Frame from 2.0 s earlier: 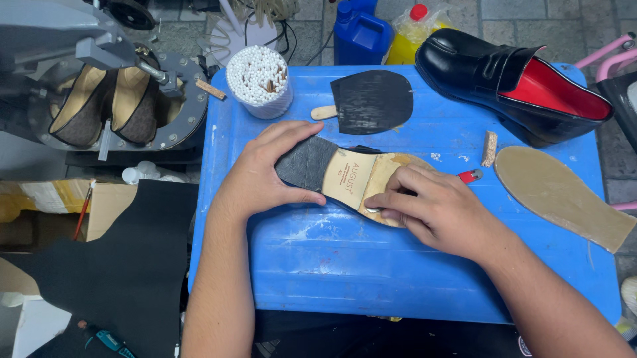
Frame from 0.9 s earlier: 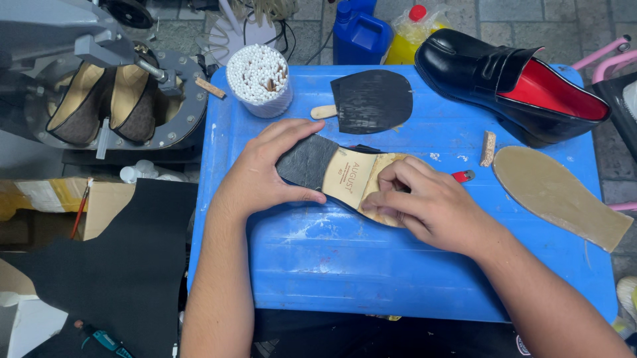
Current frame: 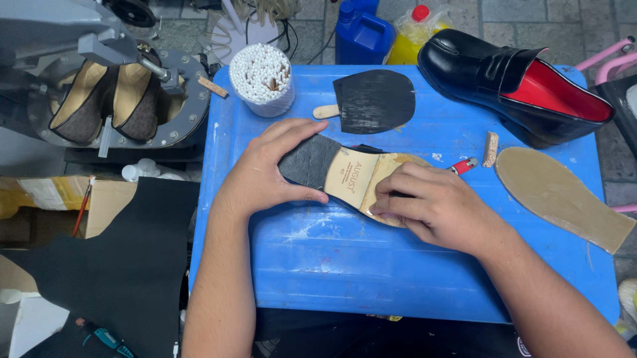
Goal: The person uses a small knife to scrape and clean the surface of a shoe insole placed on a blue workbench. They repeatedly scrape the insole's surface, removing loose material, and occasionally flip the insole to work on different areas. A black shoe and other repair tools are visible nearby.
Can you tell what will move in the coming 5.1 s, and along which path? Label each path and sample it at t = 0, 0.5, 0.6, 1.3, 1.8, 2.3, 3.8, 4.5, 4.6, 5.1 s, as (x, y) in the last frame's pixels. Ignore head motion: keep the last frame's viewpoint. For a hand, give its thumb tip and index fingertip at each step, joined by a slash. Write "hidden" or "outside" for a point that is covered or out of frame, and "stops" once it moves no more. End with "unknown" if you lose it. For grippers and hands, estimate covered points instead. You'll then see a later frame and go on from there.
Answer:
slim craft knife with red end: (422, 186) (415, 186) (416, 186) (424, 185) (427, 184) (429, 183) (420, 221) stops
left hand: (326, 207)/(327, 123) (326, 208)/(328, 125) (328, 205)/(328, 125) (329, 206)/(332, 123) (329, 204)/(332, 123) (330, 203)/(332, 121) (371, 221)/(358, 116) stops
right hand: (386, 221)/(376, 210) (378, 224)/(365, 216) (380, 221)/(369, 214) (386, 219)/(377, 212) (389, 222)/(379, 211) (387, 218)/(380, 209) (395, 192)/(385, 193) stops

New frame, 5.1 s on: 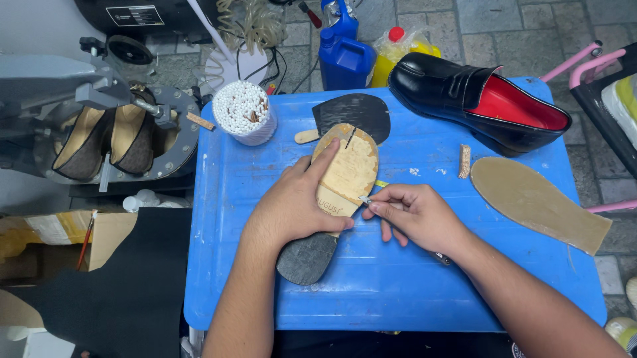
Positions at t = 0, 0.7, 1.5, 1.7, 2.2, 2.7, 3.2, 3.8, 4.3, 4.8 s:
slim craft knife with red end: (404, 230) (404, 231) (403, 229) (412, 218) (403, 232) (402, 231) (401, 231) (401, 230) (387, 214) (398, 223)
right hand: (376, 206)/(368, 209) (374, 205)/(367, 209) (367, 207)/(372, 216) (383, 187)/(385, 200) (374, 206)/(369, 214) (373, 206)/(368, 214) (372, 207)/(365, 214) (368, 204)/(367, 216) (365, 207)/(370, 205) (365, 207)/(371, 213)

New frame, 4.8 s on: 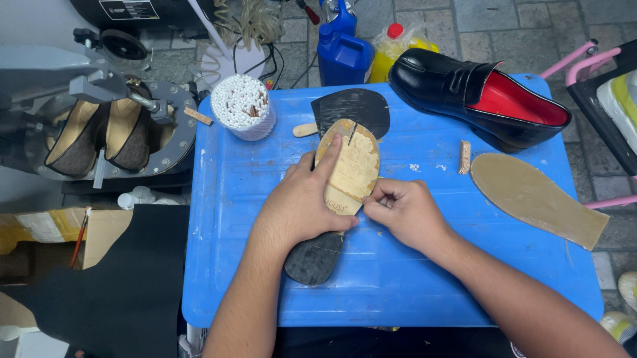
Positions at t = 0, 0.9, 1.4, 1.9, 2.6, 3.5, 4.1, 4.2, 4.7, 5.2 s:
upturned shoe with tan sole and black heel: (334, 201) (336, 212) (337, 212) (336, 212) (337, 212) (349, 233) stops
slim craft knife with red end: (400, 221) (418, 186) (413, 191) (417, 188) (416, 193) (412, 199) (410, 205) (410, 206) (412, 203) (423, 182)
left hand: (354, 230)/(337, 132) (349, 248)/(340, 140) (349, 249)/(341, 141) (349, 249)/(341, 141) (349, 249)/(343, 141) (345, 252)/(359, 173) (351, 235)/(345, 181) (351, 235)/(345, 180) (351, 236)/(347, 179) (360, 194)/(365, 184)
right hand: (367, 205)/(373, 211) (380, 222)/(374, 209) (382, 230)/(364, 222) (384, 221)/(367, 212) (387, 228)/(369, 223) (385, 206)/(375, 192) (380, 206)/(370, 190) (380, 206)/(370, 191) (384, 196)/(375, 184) (397, 178)/(393, 167)

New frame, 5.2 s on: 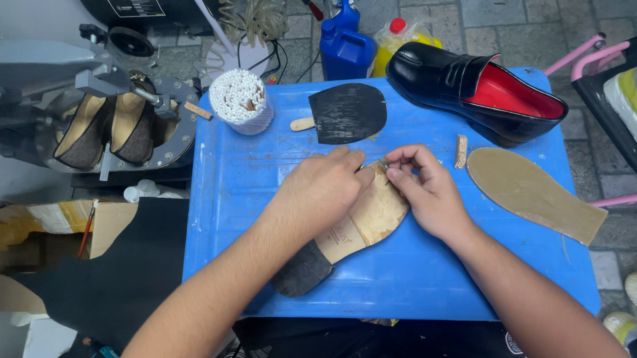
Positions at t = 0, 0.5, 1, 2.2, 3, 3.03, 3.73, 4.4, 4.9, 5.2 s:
upturned shoe with tan sole and black heel: (343, 227) (344, 219) (338, 218) (325, 222) stops
slim craft knife with red end: (418, 177) hidden hidden (446, 195) stops
left hand: (353, 188)/(359, 179) (362, 176)/(365, 170) (362, 182)/(366, 167) (371, 207)/(368, 197) (351, 197)/(359, 183) (351, 197)/(358, 185) (354, 202)/(352, 183) (349, 196)/(346, 190) (359, 198)/(356, 183) (358, 197)/(349, 184)
right hand: (392, 173)/(389, 162) (426, 156)/(426, 141) (368, 198)/(377, 149) (369, 214)/(374, 185) (360, 222)/(370, 162) (359, 222)/(370, 162) (358, 222)/(371, 163) (358, 222)/(369, 165) (363, 219)/(371, 161) (357, 224)/(372, 161)

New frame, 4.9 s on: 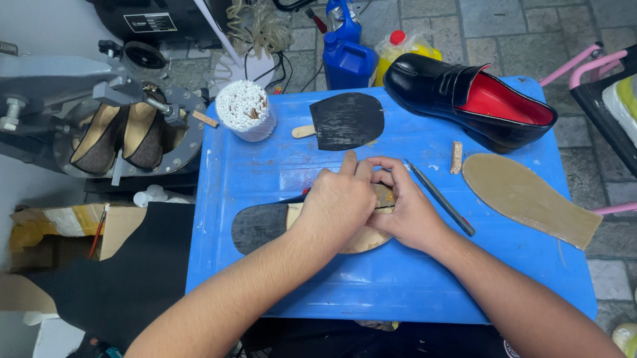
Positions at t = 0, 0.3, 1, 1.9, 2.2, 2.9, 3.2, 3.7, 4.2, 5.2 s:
left hand: (356, 200)/(353, 186) (356, 200)/(347, 188) (349, 201)/(347, 193) (350, 195)/(349, 174) (352, 195)/(352, 181) (360, 205)/(363, 183) (357, 200)/(352, 183) (350, 184)/(352, 173) (345, 208)/(344, 194) (356, 186)/(349, 179)
right hand: (360, 221)/(368, 165) (355, 226)/(369, 165) (357, 225)/(362, 176) (356, 222)/(363, 172) (355, 223)/(363, 174) (357, 224)/(368, 170) (356, 225)/(368, 167) (355, 225)/(364, 171) (353, 226)/(364, 172) (355, 198)/(360, 186)

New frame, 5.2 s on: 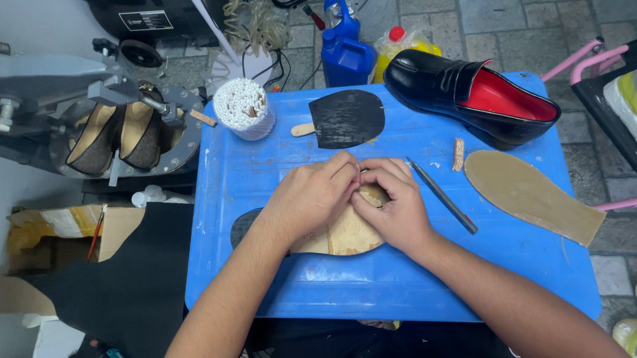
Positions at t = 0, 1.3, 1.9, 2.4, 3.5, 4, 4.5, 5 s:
left hand: (358, 183)/(350, 176) (340, 184)/(335, 179) (363, 187)/(357, 180) (365, 186)/(358, 180) (347, 187)/(351, 181) (357, 197)/(356, 191) (365, 189)/(359, 178) (356, 197)/(368, 187)
right hand: (356, 196)/(361, 183) (377, 172)/(374, 175) (389, 171)/(382, 186) (386, 181)/(383, 184) (361, 188)/(367, 190) (376, 177)/(374, 181) (393, 174)/(388, 181) (385, 179)/(383, 183)

